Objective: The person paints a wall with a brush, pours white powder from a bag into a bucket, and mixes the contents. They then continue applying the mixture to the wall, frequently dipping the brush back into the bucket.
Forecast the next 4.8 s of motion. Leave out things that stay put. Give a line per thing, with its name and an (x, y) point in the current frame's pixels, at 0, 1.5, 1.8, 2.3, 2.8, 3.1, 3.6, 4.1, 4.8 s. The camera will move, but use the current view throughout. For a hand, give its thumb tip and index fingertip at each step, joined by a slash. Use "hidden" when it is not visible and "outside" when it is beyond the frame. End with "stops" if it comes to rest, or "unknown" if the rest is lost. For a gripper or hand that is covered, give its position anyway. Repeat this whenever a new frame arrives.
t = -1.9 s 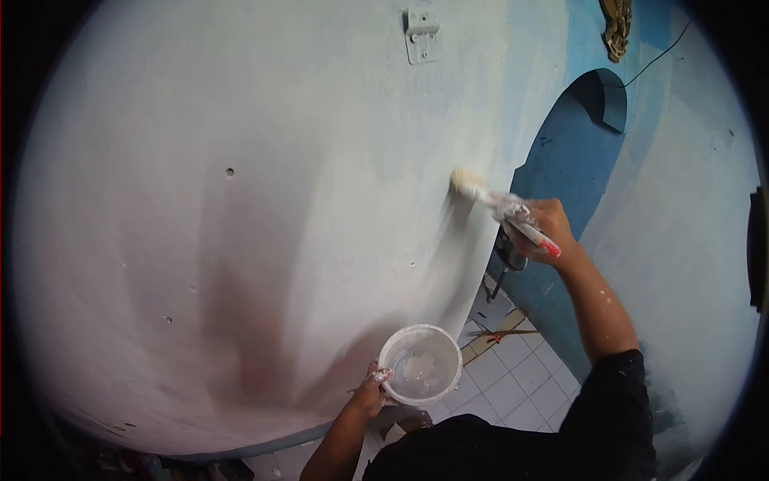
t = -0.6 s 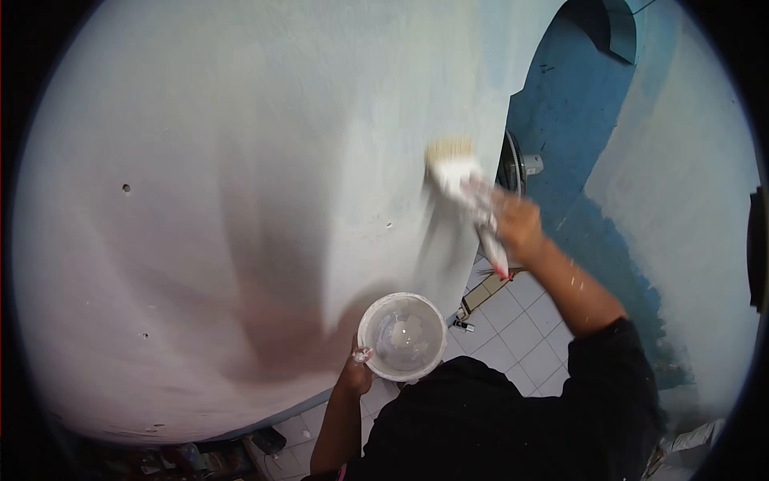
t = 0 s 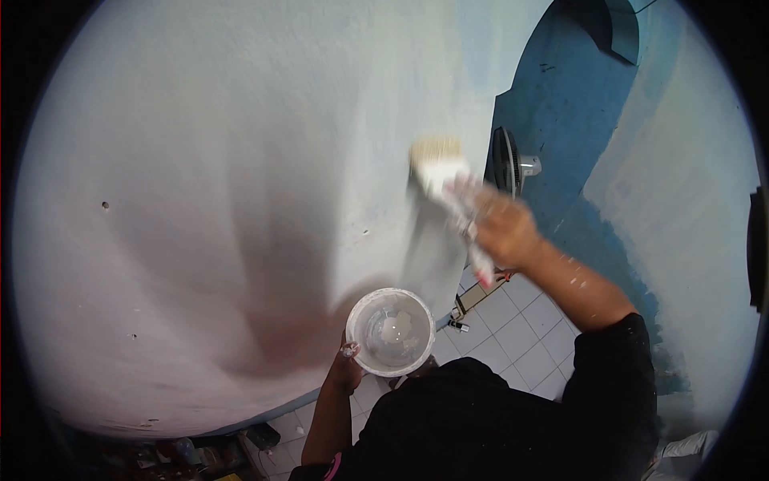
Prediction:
wide paintbrush with red-tipped handle: (454, 202) (418, 257) (410, 172) (437, 259) (380, 324) (372, 325) (383, 329) (420, 299) (467, 267)
left hand: (354, 345)/(367, 330) (359, 346)/(360, 334) (361, 347)/(361, 335) (364, 341)/(356, 328) (361, 341)/(353, 321) (361, 342)/(352, 325) (360, 341)/(350, 326) (363, 336)/(352, 317) (358, 345)/(359, 319)
right hand: (471, 230)/(456, 219) (432, 269)/(421, 265) (420, 215)/(413, 204) (452, 279)/(434, 265) (395, 334)/(389, 323) (389, 332)/(380, 325) (400, 337)/(393, 329) (437, 292)/(435, 286) (506, 279)/(481, 267)

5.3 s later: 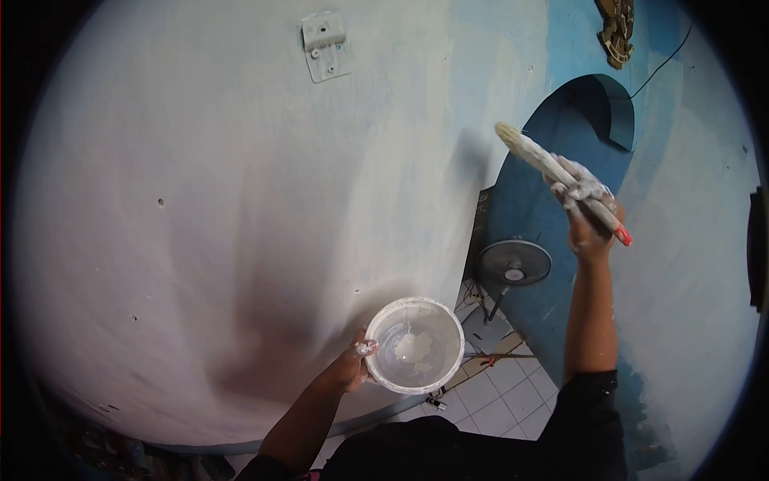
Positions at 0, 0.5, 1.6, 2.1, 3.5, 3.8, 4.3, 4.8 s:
wide paintbrush with red-tipped handle: (561, 178) (513, 92) (491, 11) (500, 20) (456, 136) (487, 36) (466, 280) (402, 333)
left hand: (374, 345)/(379, 329) (375, 343)/(377, 331) (374, 346)/(377, 334) (374, 349)/(373, 336) (371, 351)/(373, 338) (369, 351)/(371, 338) (373, 357)/(363, 340) (378, 349)/(365, 335)
right hand: (570, 180)/(573, 177) (532, 116)/(526, 110) (494, 41)/(482, 26) (501, 41)/(489, 30) (471, 161)/(465, 150) (489, 63)/(482, 51) (471, 289)/(468, 283) (416, 343)/(406, 332)

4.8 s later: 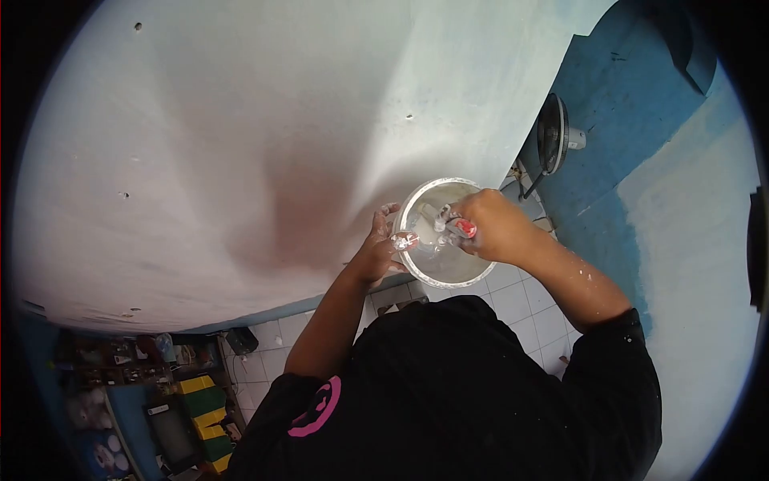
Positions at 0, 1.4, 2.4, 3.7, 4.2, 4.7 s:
wide paintbrush with red-tipped handle: (448, 224) (447, 220) (571, 144) (644, 8) (607, 9) outside
small translucent plastic paint bucket: (446, 232) (450, 229) (463, 207) (451, 216) stops
left hand: (412, 235)/(397, 207) (418, 226)/(392, 202) (420, 201)/(407, 173) (410, 212)/(403, 188) stops
right hand: (464, 242)/(454, 223) (449, 235)/(447, 219) (601, 161)/(584, 143) (648, 29)/(649, 22) (615, 29)/(620, 21) outside

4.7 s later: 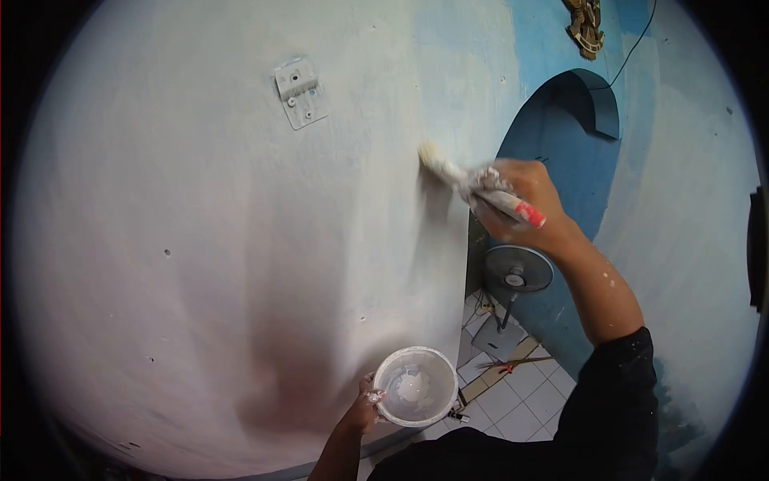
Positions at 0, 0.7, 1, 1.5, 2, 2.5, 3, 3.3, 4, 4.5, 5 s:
wide paintbrush with red-tipped handle: (478, 186) (513, 104) (510, 155) (511, 169) (463, 221) (475, 246) (500, 217) (503, 245) (481, 270) (534, 202) (525, 178)
right hand: (483, 191)/(476, 184) (500, 131)/(495, 116) (505, 168)/(493, 150) (494, 193)/(482, 185) (470, 237)/(468, 225) (470, 242)/(465, 225) (479, 220)/(478, 201) (489, 239)/(483, 227) (473, 264)/(468, 254) (519, 208)/(517, 189) (508, 182)/(510, 164)

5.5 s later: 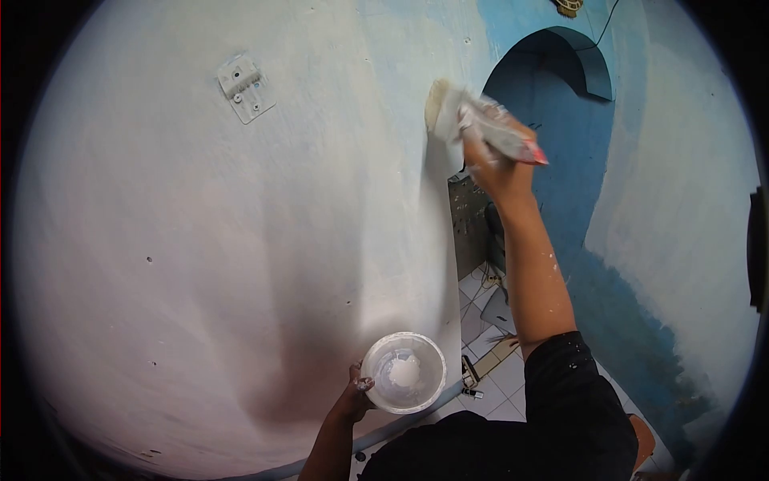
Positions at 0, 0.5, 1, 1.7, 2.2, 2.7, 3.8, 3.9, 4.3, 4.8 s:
wide paintbrush with red-tipped handle: (481, 124) (495, 141) (509, 97) (522, 67) (486, 64) (437, 117) (490, 166) (486, 123) (497, 105) (478, 316)
right hand: (476, 125)/(475, 115) (480, 124)/(479, 109) (489, 95)/(488, 70) (482, 55)/(478, 36) (450, 71)/(451, 52) (436, 127)/(438, 110) (483, 146)/(475, 156) (473, 103)/(468, 114) (501, 91)/(490, 96) (473, 320)/(467, 314)

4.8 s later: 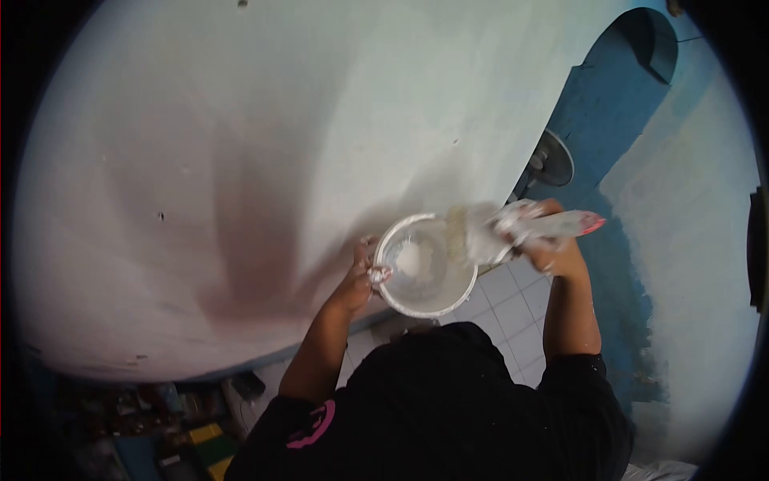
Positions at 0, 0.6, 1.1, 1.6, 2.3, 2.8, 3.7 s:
wide paintbrush with red-tipped handle: (514, 230) (412, 253) (417, 260) (419, 253) (451, 240) (474, 225) (505, 208)
small translucent plastic paint bucket: (425, 265) (409, 264) (415, 260) (415, 256) (418, 261) (422, 253) (441, 221)
left hand: (388, 272)/(373, 237) (384, 268)/(364, 244) (387, 265)/(364, 245) (388, 262)/(363, 244) (387, 264)/(372, 248) (391, 259)/(387, 244) (405, 208)/(428, 208)
right hand: (509, 232)/(503, 223) (418, 269)/(417, 255) (418, 270)/(416, 258) (421, 264)/(422, 253) (473, 223)/(471, 224) (497, 217)/(472, 215) (527, 204)/(497, 187)

